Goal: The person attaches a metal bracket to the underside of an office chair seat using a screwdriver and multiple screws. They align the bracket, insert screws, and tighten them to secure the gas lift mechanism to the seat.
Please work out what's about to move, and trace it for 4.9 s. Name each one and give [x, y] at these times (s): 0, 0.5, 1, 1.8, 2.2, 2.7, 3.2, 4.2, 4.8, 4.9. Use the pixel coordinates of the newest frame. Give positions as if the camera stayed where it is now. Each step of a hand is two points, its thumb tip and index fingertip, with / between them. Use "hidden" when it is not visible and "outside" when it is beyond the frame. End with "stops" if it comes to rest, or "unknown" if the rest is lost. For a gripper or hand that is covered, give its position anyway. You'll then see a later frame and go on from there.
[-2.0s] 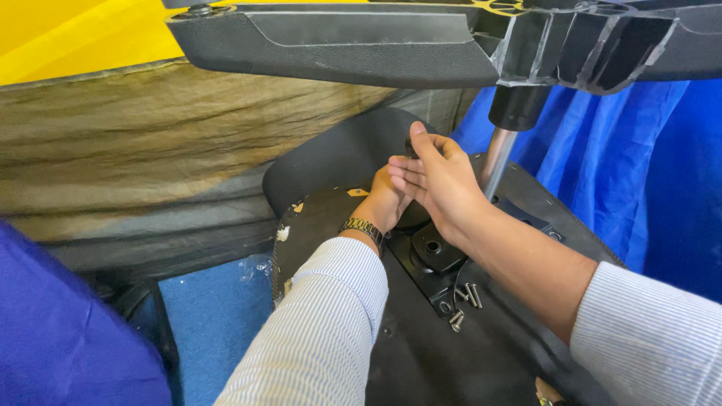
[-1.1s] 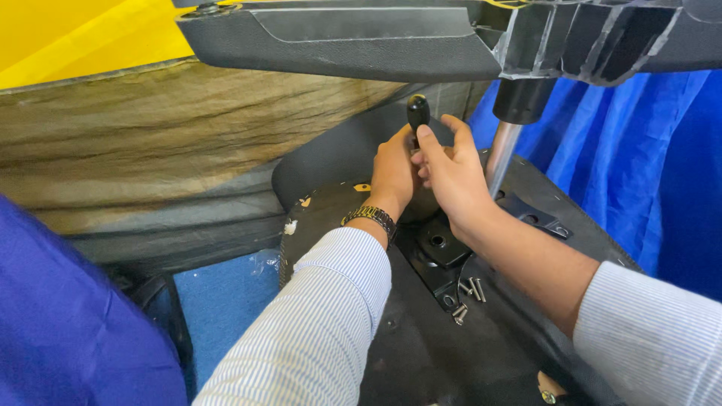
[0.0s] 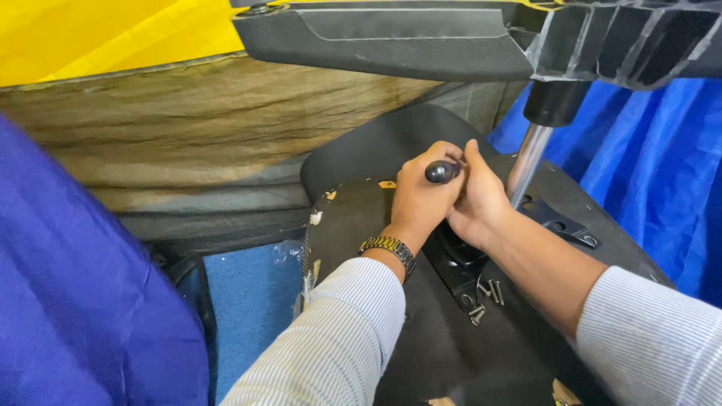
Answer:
black-handled screwdriver: [447, 173] [444, 183] [405, 157] [436, 130] [438, 131] [440, 128] [441, 126] [457, 132] [452, 135] [455, 128]
left hand: [467, 166]/[461, 156] [477, 171]/[449, 143] [414, 127]/[410, 143] [473, 121]/[443, 129] [473, 124]/[443, 136] [475, 119]/[447, 130] [476, 116]/[445, 133] [484, 136]/[459, 117] [461, 144]/[439, 129] [452, 180]/[428, 145]
right hand: [473, 143]/[440, 155] [464, 156]/[451, 154] [451, 174]/[447, 173] [549, 242]/[538, 231] [539, 245]/[530, 235] [539, 242]/[529, 234] [538, 242]/[529, 234] [481, 154]/[482, 114] [450, 99]/[452, 99] [455, 103]/[455, 105]

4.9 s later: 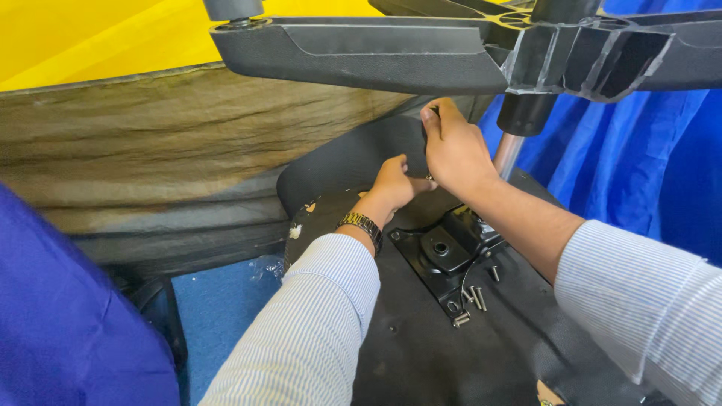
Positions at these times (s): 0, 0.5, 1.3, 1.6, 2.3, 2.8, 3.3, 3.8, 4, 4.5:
left hand: [428, 189]/[404, 154] [425, 170]/[427, 178] [421, 178]/[427, 180] [418, 176]/[424, 173] [423, 180]/[421, 172] [422, 181]/[422, 171] [416, 176]/[422, 173] [418, 176]/[423, 171] stops
right hand: [430, 116]/[430, 117] [404, 120]/[422, 111] [425, 127]/[432, 103] [424, 122]/[431, 100] [427, 119]/[433, 114] [429, 115]/[433, 104] [418, 113]/[430, 100] [420, 119]/[428, 112] [428, 107]/[430, 103] [422, 107]/[429, 97]

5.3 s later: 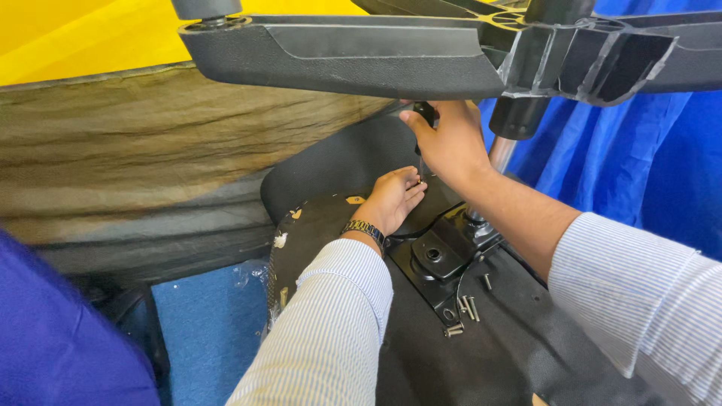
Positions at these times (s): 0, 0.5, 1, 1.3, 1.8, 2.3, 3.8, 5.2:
black-handled screwdriver: [422, 138] [421, 137] [420, 137] [418, 134] [514, 196] [579, 208] [584, 210] [583, 194]
black metal bracket with gas lift and chair base: [501, 157] [501, 157] [501, 157] [501, 157] [501, 157] [501, 157] [494, 167] [484, 166]
left hand: [412, 170]/[418, 171] [412, 169]/[416, 173] [416, 168]/[416, 168] [413, 176]/[406, 161] [398, 196]/[402, 182] [478, 310]/[493, 291] [525, 239]/[460, 190] [492, 267]/[451, 192]
right hand: [410, 119]/[415, 104] [407, 118]/[415, 105] [410, 111]/[413, 99] [417, 111]/[413, 97] [558, 175]/[575, 151] [653, 200]/[641, 203] [647, 207]/[623, 213] [588, 215]/[576, 184]

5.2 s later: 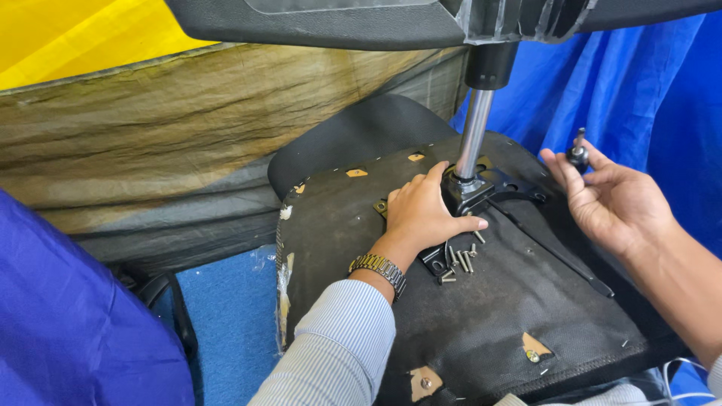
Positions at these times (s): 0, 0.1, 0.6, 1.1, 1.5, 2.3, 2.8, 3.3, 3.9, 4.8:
black-handled screwdriver: [578, 153] [578, 156] [628, 156] [577, 183] [575, 181] [575, 183] [567, 187] [567, 189] [568, 187] [569, 178]
black metal bracket with gas lift and chair base: [473, 133] [472, 135] [473, 140] [472, 147] [472, 151] [470, 151] [463, 149] [469, 150] [471, 150] [491, 137]
left hand: [485, 229]/[442, 162] [482, 230]/[442, 162] [479, 238]/[446, 166] [470, 245]/[449, 170] [469, 249]/[450, 176] [464, 253]/[448, 178] [470, 232]/[431, 176] [466, 233]/[419, 166] [367, 218]/[362, 193] [398, 247]/[394, 211]
right hand: [583, 174]/[571, 144] [578, 176]/[573, 140] [597, 135]/[578, 145] [536, 172]/[539, 160] [532, 173]/[534, 161] [533, 177]/[534, 164] [525, 192]/[529, 167] [523, 191]/[526, 169] [521, 183]/[526, 161] [528, 160]/[514, 153]

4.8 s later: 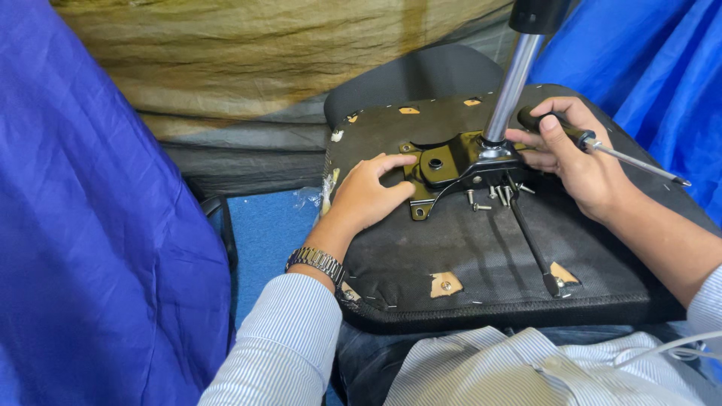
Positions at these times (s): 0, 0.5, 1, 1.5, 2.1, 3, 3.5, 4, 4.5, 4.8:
black-handled screwdriver: [587, 140] [587, 139] [584, 141] [669, 120] [640, 129] [624, 179] [582, 193] [556, 208] [572, 199] [649, 156]
left hand: [409, 189]/[412, 159] [422, 200]/[414, 157] [421, 202]/[415, 159] [418, 167]/[404, 141] [447, 158]/[433, 135] [489, 183]/[454, 126] [478, 196]/[450, 146] [474, 195]/[448, 146] [474, 191]/[452, 143] [473, 185]/[455, 147]
right hand: [547, 117]/[536, 112] [547, 114]/[535, 113] [543, 117]/[534, 111] [633, 92]/[632, 91] [606, 101]/[597, 104] [570, 161]/[598, 132] [535, 188]/[544, 163] [512, 211]/[531, 175] [525, 189]/[551, 159] [603, 122]/[602, 120]

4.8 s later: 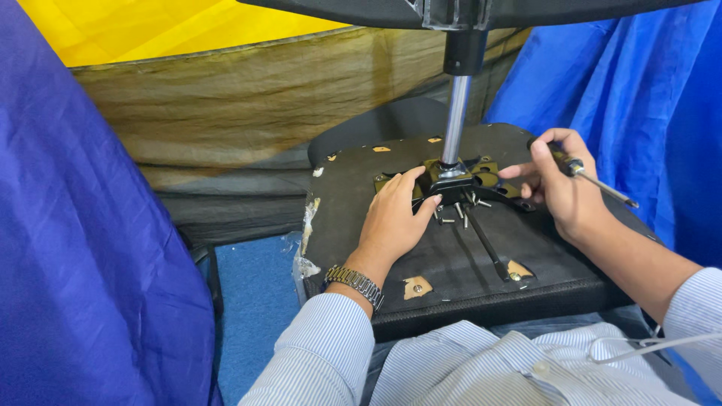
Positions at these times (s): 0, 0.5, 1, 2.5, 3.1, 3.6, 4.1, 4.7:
black-handled screwdriver: [575, 168] [533, 196] [507, 203] [586, 163] [573, 166] [564, 175] [565, 178] [559, 181]
silver screw: hidden hidden hidden [524, 177] [517, 191] [514, 193] [513, 195] [510, 198]
left hand: [438, 198]/[421, 168] [449, 212]/[438, 211] [440, 203]/[425, 213] [435, 197]/[422, 210] [433, 198]/[420, 212] [432, 200]/[419, 212] [462, 174]/[453, 164] [513, 220]/[500, 196]
right hand: [536, 143]/[537, 142] [482, 198]/[494, 178] [473, 214]/[484, 188] [532, 174]/[557, 142] [529, 185]/[543, 155] [524, 190]/[538, 159] [523, 191]/[537, 160] [519, 194]/[533, 163]

